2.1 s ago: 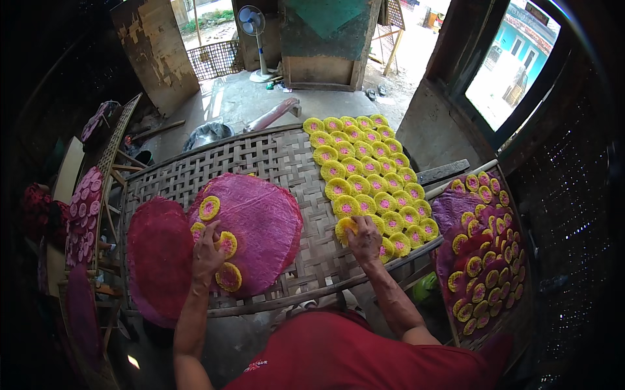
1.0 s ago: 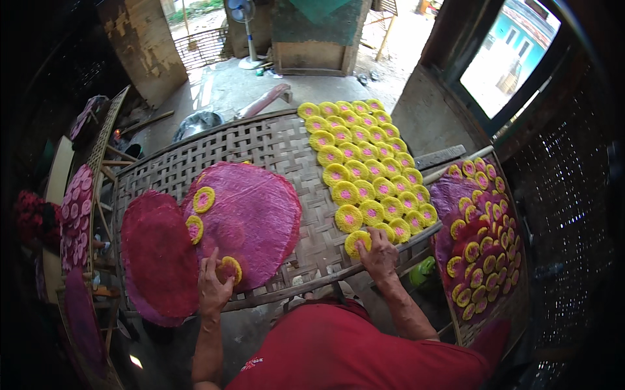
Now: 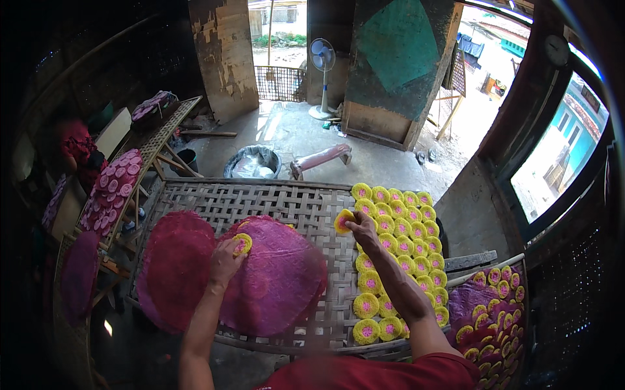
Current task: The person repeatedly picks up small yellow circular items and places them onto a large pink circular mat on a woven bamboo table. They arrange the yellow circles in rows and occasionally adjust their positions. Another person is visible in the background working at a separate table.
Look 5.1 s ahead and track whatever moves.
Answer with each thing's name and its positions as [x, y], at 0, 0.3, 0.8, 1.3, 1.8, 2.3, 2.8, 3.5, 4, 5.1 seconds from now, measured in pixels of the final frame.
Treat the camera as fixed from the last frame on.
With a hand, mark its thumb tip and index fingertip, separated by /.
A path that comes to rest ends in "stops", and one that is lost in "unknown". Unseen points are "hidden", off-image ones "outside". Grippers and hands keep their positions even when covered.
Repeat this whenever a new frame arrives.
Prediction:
yellow disc with pink center: [344, 221] [339, 196] stops
yellow disc with pink center: [241, 244] [236, 239] [294, 243] [342, 208] stops
yellow disc with pink center: [222, 266] [222, 266] [222, 266] [220, 264] [203, 253] [268, 266] [337, 231] [346, 225] stops
yellow disc with pink center: hidden hidden hidden hidden hidden hidden hidden hidden [259, 256] [347, 240]
round purple mat: [270, 276] [270, 276] [270, 276] [270, 276] [270, 276] [270, 276] [270, 276] [244, 263] [138, 249] [172, 274]
left hand: [244, 255]/[237, 239] [230, 242]/[228, 238] [280, 236]/[285, 237] [224, 271]/[219, 259] [197, 251]/[191, 242] [249, 265]/[250, 253] [311, 298]/[291, 268] [257, 269]/[262, 261] [116, 283]/[123, 278] [235, 258]/[234, 244]
right hand: [345, 221]/[346, 215] [342, 195]/[343, 190] [305, 240]/[297, 234] [344, 208]/[349, 200] [342, 205]/[344, 204] [339, 216]/[345, 207] [340, 227]/[338, 225] [347, 255]/[350, 244] [273, 267]/[272, 251] [355, 250]/[350, 242]

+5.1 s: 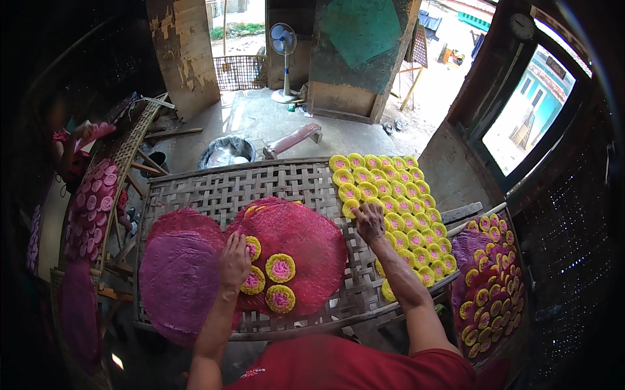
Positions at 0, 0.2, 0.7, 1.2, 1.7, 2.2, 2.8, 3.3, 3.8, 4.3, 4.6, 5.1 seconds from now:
yellow disc with pink center: [249, 248] [249, 249] [281, 255] [355, 231] [360, 231] stops
yellow disc with pink center: [280, 268] [280, 268] [280, 268] [280, 268] [281, 267] [301, 278] [361, 248] [368, 250] stops
yellow disc with pink center: [280, 298] [280, 298] [280, 298] [280, 298] [280, 298] [280, 298] [282, 302] [308, 293] [363, 269] [370, 269] stops
yellow disc with pink center: [251, 280] [251, 280] [251, 280] [251, 280] [251, 280] [251, 280] [251, 280] [251, 280] [250, 279] [284, 292] [359, 291] [373, 290]
left hand: [245, 248]/[240, 234] [242, 251]/[239, 236] [285, 266]/[282, 242] [277, 271]/[274, 253] [277, 269]/[273, 246] [306, 287]/[304, 276] [275, 303]/[275, 293] [313, 309]/[308, 293] [245, 287]/[242, 265] [280, 297]/[277, 277] [310, 316]/[316, 290] [309, 303]/[313, 293]
right hand: [359, 217]/[353, 210] [360, 222]/[355, 212] [309, 263]/[298, 266] [355, 229]/[362, 225] [342, 256]/[349, 244] [313, 271]/[303, 281] [363, 245]/[369, 239] [322, 286]/[310, 297] [363, 269]/[370, 265] [321, 293]/[322, 294] [355, 291]/[357, 290] [377, 292]/[388, 284]

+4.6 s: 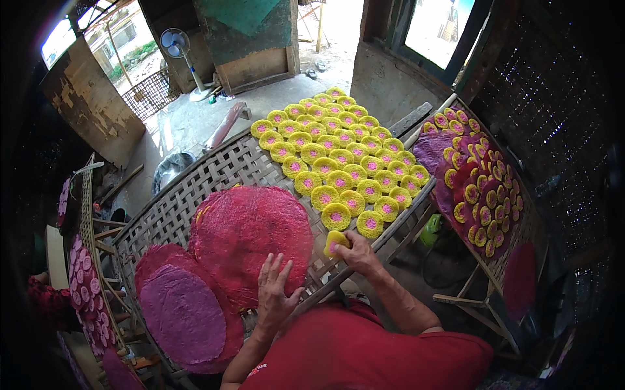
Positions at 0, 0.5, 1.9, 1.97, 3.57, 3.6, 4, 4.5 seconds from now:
yellow disc with pink center: [336, 244] [351, 236] stops
round red mat: [252, 244] [250, 239] [196, 300] [195, 300] [173, 262] [170, 257] [177, 248] [399, 230]
stack of dark red mats: [162, 257] [162, 257] [162, 257] [162, 257] [171, 265] [168, 260] [176, 251] [401, 239]
left hand: [302, 290]/[292, 262] [293, 278]/[291, 267] [198, 324]/[183, 343] [194, 320]/[177, 341] [197, 255]/[190, 255] [202, 252]/[195, 252] [245, 242]/[237, 237] [353, 279]/[349, 264]
right hand: [333, 245]/[337, 242] [357, 236]/[363, 222] [288, 247]/[284, 235] [288, 248]/[286, 236] [347, 269]/[351, 256] [346, 272]/[350, 260] [327, 302]/[329, 290] [395, 316]/[360, 304]

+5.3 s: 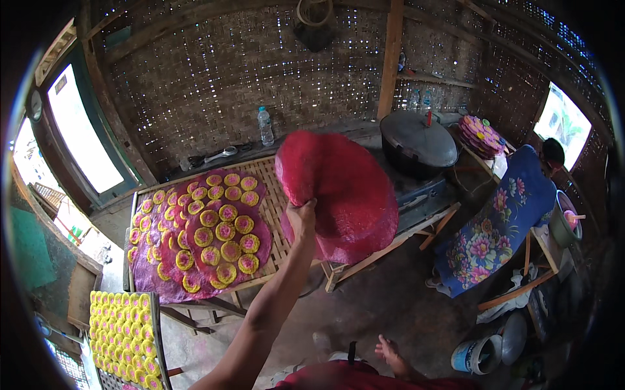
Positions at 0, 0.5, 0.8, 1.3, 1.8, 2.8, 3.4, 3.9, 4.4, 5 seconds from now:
round red mat: [332, 187] [333, 209] [333, 209] hidden hidden hidden hidden hidden hidden hidden
stack of dark red mats: [335, 197] [333, 217] [333, 217] hidden hidden hidden hidden hidden hidden hidden
left hand: [313, 198]/[306, 194] [317, 285]/[304, 271] [265, 365]/[264, 363] outside outside unknown
right hand: [380, 336]/[379, 341] [375, 361]/[378, 357] [359, 317]/[361, 317] [207, 373]/[203, 368] outside outside outside outside outside/[118, 389] outside

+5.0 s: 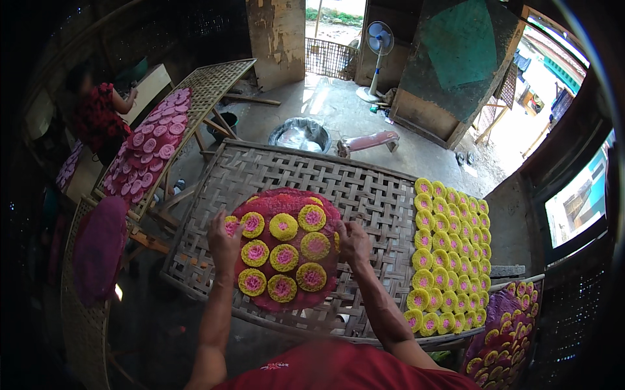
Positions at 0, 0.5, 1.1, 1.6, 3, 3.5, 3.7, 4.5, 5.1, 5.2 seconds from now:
yellow disc with pink center: [311, 217] [318, 218] [396, 186] [405, 183] stops
yellow disc with pink center: [283, 227] [279, 226] [279, 226] [281, 227] [282, 221] [298, 225] [304, 227] [346, 218] [386, 175] [387, 175]
left hand: [244, 226]/[228, 213] [319, 220]/[313, 213] [275, 227]/[263, 216] [277, 228]/[271, 215] [272, 215]/[277, 215] [294, 235]/[294, 228] [302, 238]/[299, 229] [292, 230]/[286, 219] [296, 237]/[291, 226] [298, 235]/[293, 223]
right hand: [338, 223]/[344, 228] [356, 237]/[357, 238] [397, 186]/[396, 182] [399, 189]/[407, 179] [315, 231]/[314, 224] [302, 227]/[296, 232] [309, 230]/[303, 237] [363, 214]/[347, 214] [384, 193]/[386, 176] [379, 199]/[381, 184]

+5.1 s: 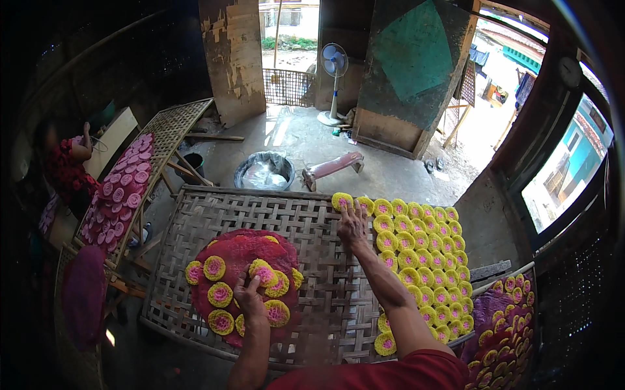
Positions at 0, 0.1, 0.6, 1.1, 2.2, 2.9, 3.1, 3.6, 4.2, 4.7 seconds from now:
yellow disc with pink center: [261, 272] [262, 271] [299, 273] [296, 292] [318, 235] [324, 203] stops
yellow disc with pink center: [276, 284] [276, 284] [276, 284] [276, 284] [276, 284] [277, 283] [280, 280] [352, 237] [364, 223] [364, 223]
yellow disc with pink center: [247, 297] [247, 297] [247, 297] [247, 297] [247, 297] [247, 297] [247, 297] [247, 297] [250, 302] [333, 246]
left hand: [256, 276]/[251, 266] [257, 275]/[252, 263] [295, 276]/[290, 262] [291, 296]/[285, 282] [305, 289]/[299, 266] [275, 289]/[268, 276] [285, 284]/[277, 269] [254, 295]/[248, 277] [252, 299]/[245, 283] [271, 311]/[265, 292]
right hand: [343, 220]/[343, 203] [337, 228]/[338, 212] [339, 206]/[346, 197] [342, 197]/[343, 193] [321, 228]/[316, 229] [324, 205]/[330, 197] [309, 254]/[313, 258] [351, 237]/[350, 234] [338, 255]/[343, 248] [331, 245]/[330, 242]

